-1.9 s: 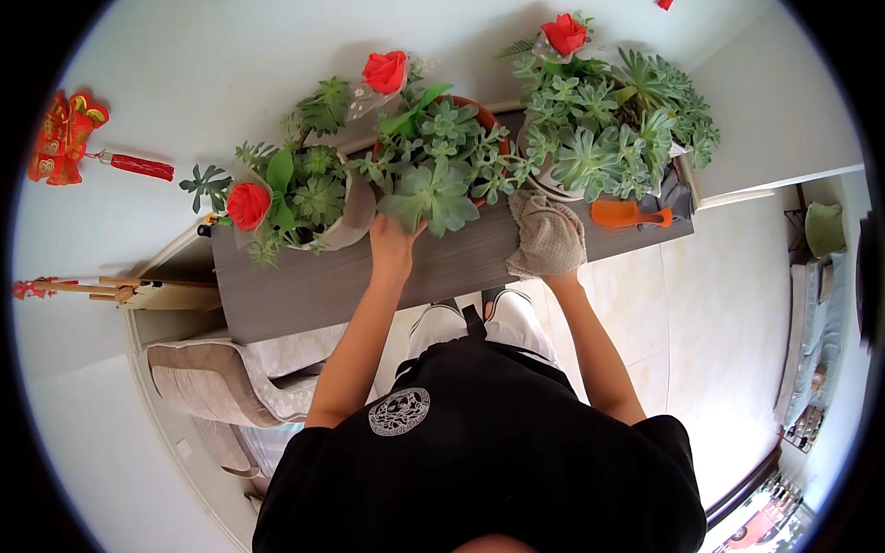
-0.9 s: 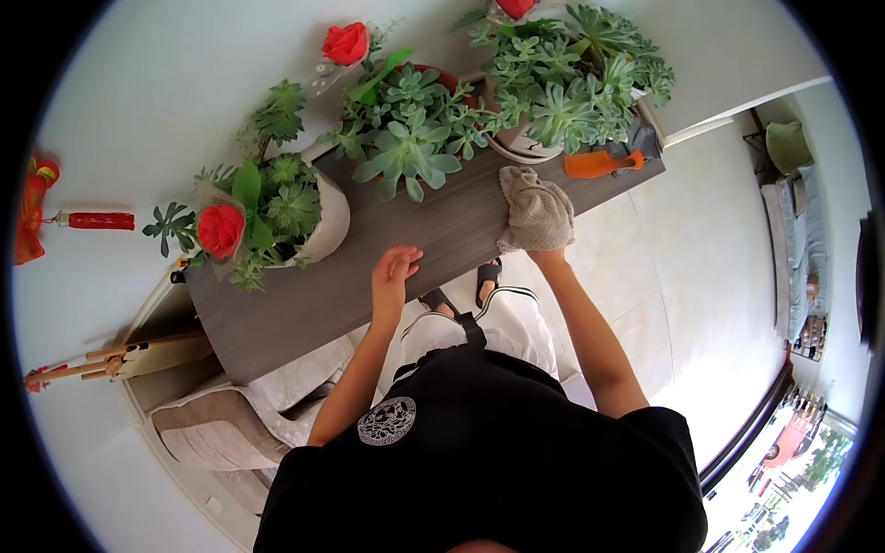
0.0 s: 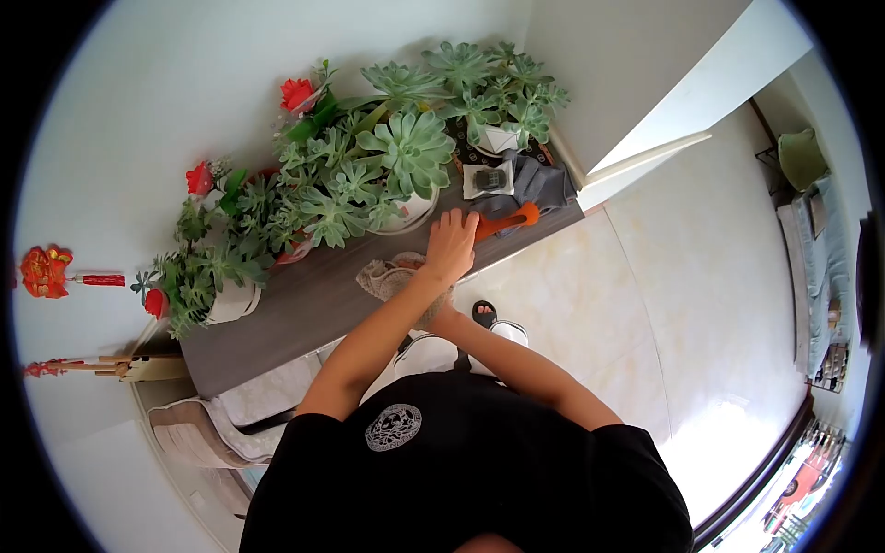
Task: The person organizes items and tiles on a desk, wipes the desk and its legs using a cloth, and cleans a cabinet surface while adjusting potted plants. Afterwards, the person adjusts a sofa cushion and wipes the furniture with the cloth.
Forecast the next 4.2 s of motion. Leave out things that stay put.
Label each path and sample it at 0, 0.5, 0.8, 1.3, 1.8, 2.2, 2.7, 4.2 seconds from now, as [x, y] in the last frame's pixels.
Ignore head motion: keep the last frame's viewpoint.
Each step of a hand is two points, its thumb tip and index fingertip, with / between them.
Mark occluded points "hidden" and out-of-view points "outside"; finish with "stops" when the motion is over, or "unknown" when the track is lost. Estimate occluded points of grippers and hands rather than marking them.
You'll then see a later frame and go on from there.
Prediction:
beige woven cloth: [396, 282] [470, 264] [460, 258] [414, 272] [497, 271] [494, 273] [488, 281] [329, 315]
orange plastic brush: [498, 224] [358, 311] [299, 312] [282, 310] stops
left hand: [465, 248]/[472, 217] [331, 333]/[336, 304] [287, 340]/[282, 313] [457, 251]/[461, 227] [460, 190]/[456, 174] [462, 193]/[457, 174] [469, 213]/[466, 197] [192, 311]/[185, 300]
right hand: [397, 306]/[392, 283] [451, 278]/[449, 254] [439, 274]/[441, 245] [420, 295]/[414, 267] [478, 292]/[477, 260] [472, 295]/[469, 257] [465, 298]/[455, 267] [324, 324]/[309, 303]

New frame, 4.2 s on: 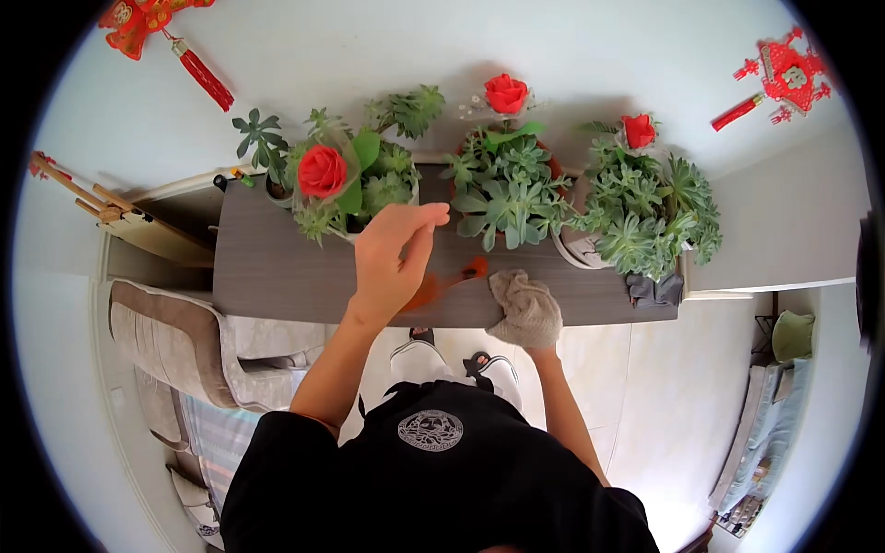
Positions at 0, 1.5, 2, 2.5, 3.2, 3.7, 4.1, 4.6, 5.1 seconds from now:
beige woven cloth: [526, 310] [356, 324] [240, 300] [359, 336] [450, 362] [449, 357] [454, 355] [449, 357] [409, 343]
left hand: [437, 229]/[446, 211] [331, 427]/[329, 413] [293, 428]/[289, 416] [211, 410]/[196, 421] [153, 427]/[145, 429] [139, 397]/[124, 387] [222, 323]/[209, 305] [228, 372]/[190, 368] [231, 374]/[190, 367]
right hand: [506, 314]/[511, 289] [351, 311]/[342, 302] [233, 313]/[220, 293] [354, 352]/[345, 320] [422, 353]/[433, 335] [418, 355]/[442, 334] [426, 347]/[444, 336] [415, 354]/[439, 336] [387, 348]/[391, 324]

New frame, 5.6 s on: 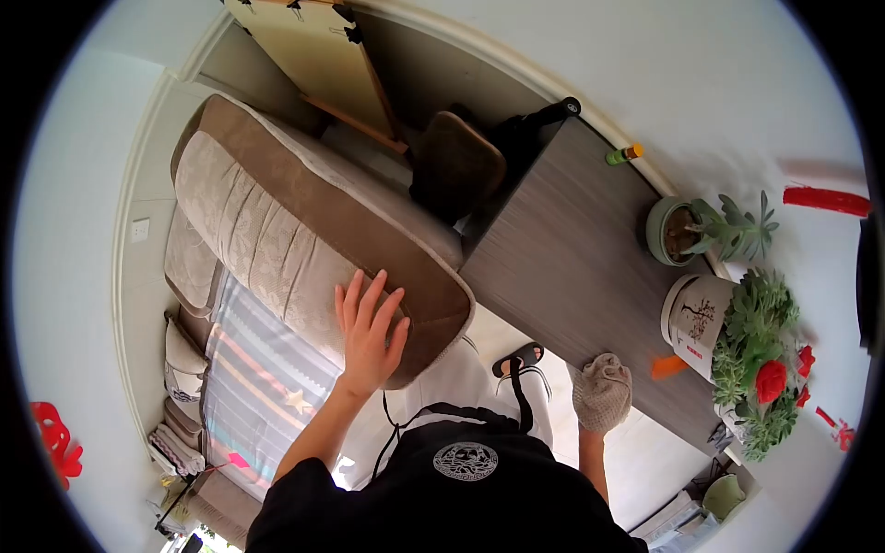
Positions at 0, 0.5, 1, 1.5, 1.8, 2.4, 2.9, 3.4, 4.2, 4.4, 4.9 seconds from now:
beige woven cloth: [603, 391] [602, 392] [604, 395] [585, 333] [568, 190] [520, 309] [645, 418] [619, 464] [523, 405] stops
left hand: [406, 323]/[400, 293] [453, 243]/[428, 239] [452, 232]/[420, 231] [459, 233]/[428, 238] [458, 227]/[427, 236] [459, 217]/[451, 218] [601, 391]/[626, 381] [556, 411]/[567, 401] [538, 325]/[533, 319] [548, 315]/[545, 310] [547, 340]/[545, 337]
right hand: [581, 373]/[604, 362] [589, 373]/[614, 367] [587, 375]/[619, 368] [563, 325]/[598, 301] [539, 176]/[566, 144] [489, 316]/[501, 283] [640, 414]/[656, 403] [623, 457]/[626, 457] [527, 407]/[521, 404] [527, 409]/[520, 405] [531, 402]/[525, 397]

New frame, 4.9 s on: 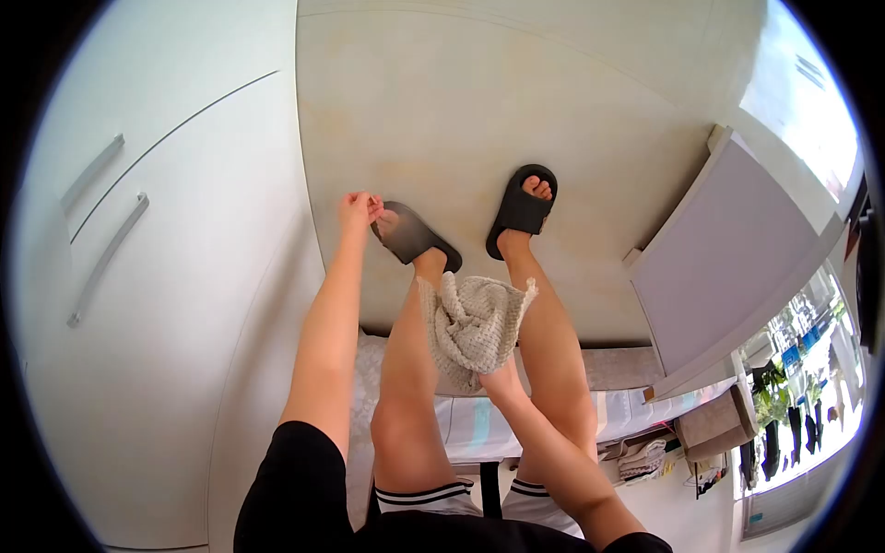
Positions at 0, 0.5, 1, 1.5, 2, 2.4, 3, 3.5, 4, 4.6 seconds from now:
beige woven cloth: [474, 326] [524, 369] [685, 508] [729, 543] hidden outside outside [651, 515] [671, 466] [654, 480]
left hand: [366, 192]/[366, 195] [317, 478]/[321, 470] unknown
right hand: [462, 344]/[467, 324] [522, 407]/[528, 377] [668, 526]/[681, 495] outside/[741, 523] unknown

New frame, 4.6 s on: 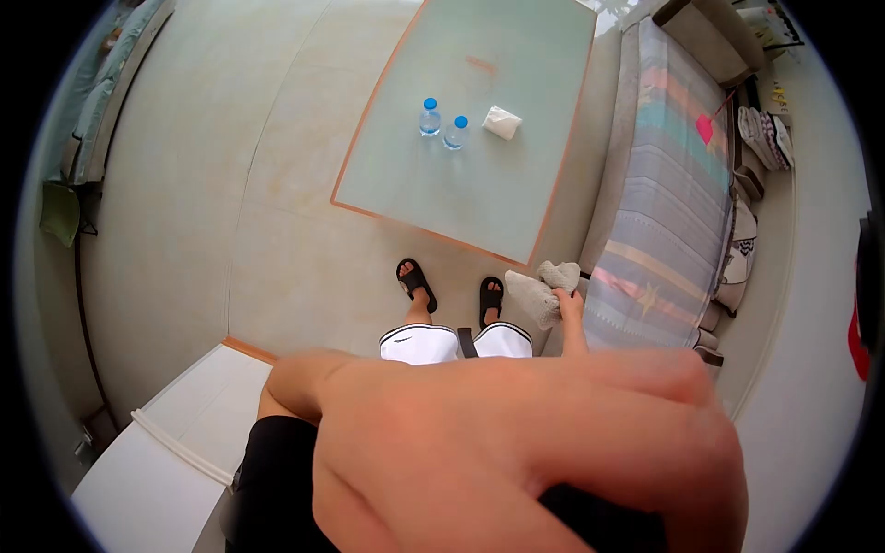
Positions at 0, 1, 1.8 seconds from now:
beige woven cloth: [542, 290] [633, 312] [634, 221]
left hand: outside [802, 456]/[802, 456] [634, 249]/[628, 254]
right hand: [554, 291]/[564, 286] [642, 313]/[642, 307] [645, 224]/[644, 217]

